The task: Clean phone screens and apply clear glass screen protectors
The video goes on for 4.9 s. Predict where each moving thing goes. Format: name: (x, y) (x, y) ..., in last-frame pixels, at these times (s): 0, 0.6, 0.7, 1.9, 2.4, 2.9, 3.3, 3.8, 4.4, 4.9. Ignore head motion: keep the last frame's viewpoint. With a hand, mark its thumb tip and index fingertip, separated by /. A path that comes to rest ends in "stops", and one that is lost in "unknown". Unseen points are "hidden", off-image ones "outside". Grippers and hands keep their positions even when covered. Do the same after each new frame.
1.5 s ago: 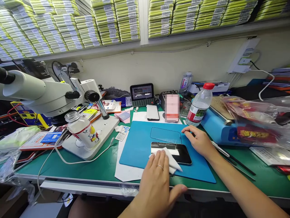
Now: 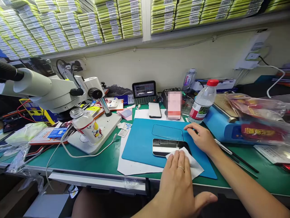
white cleaning wipe: (187, 163) (158, 149) (158, 150) (172, 152) (160, 149) (185, 150) (168, 160) (160, 149) (189, 154) (161, 155)
left hand: (218, 197)/(187, 154) (173, 163)/(158, 141) (173, 161)/(158, 140) (187, 169)/(172, 146) (167, 162)/(160, 143) (211, 172)/(189, 144) (179, 182)/(172, 155) (168, 162)/(159, 144) (223, 182)/(193, 148) (171, 173)/(160, 149)
right hand: (187, 127)/(184, 130) (187, 127)/(183, 130) (187, 128)/(183, 130) (187, 129)/(184, 132) (192, 164)/(187, 138) (192, 162)/(185, 140) (192, 164)/(185, 142) (191, 161)/(185, 141) (194, 160)/(185, 139) (190, 161)/(185, 139)

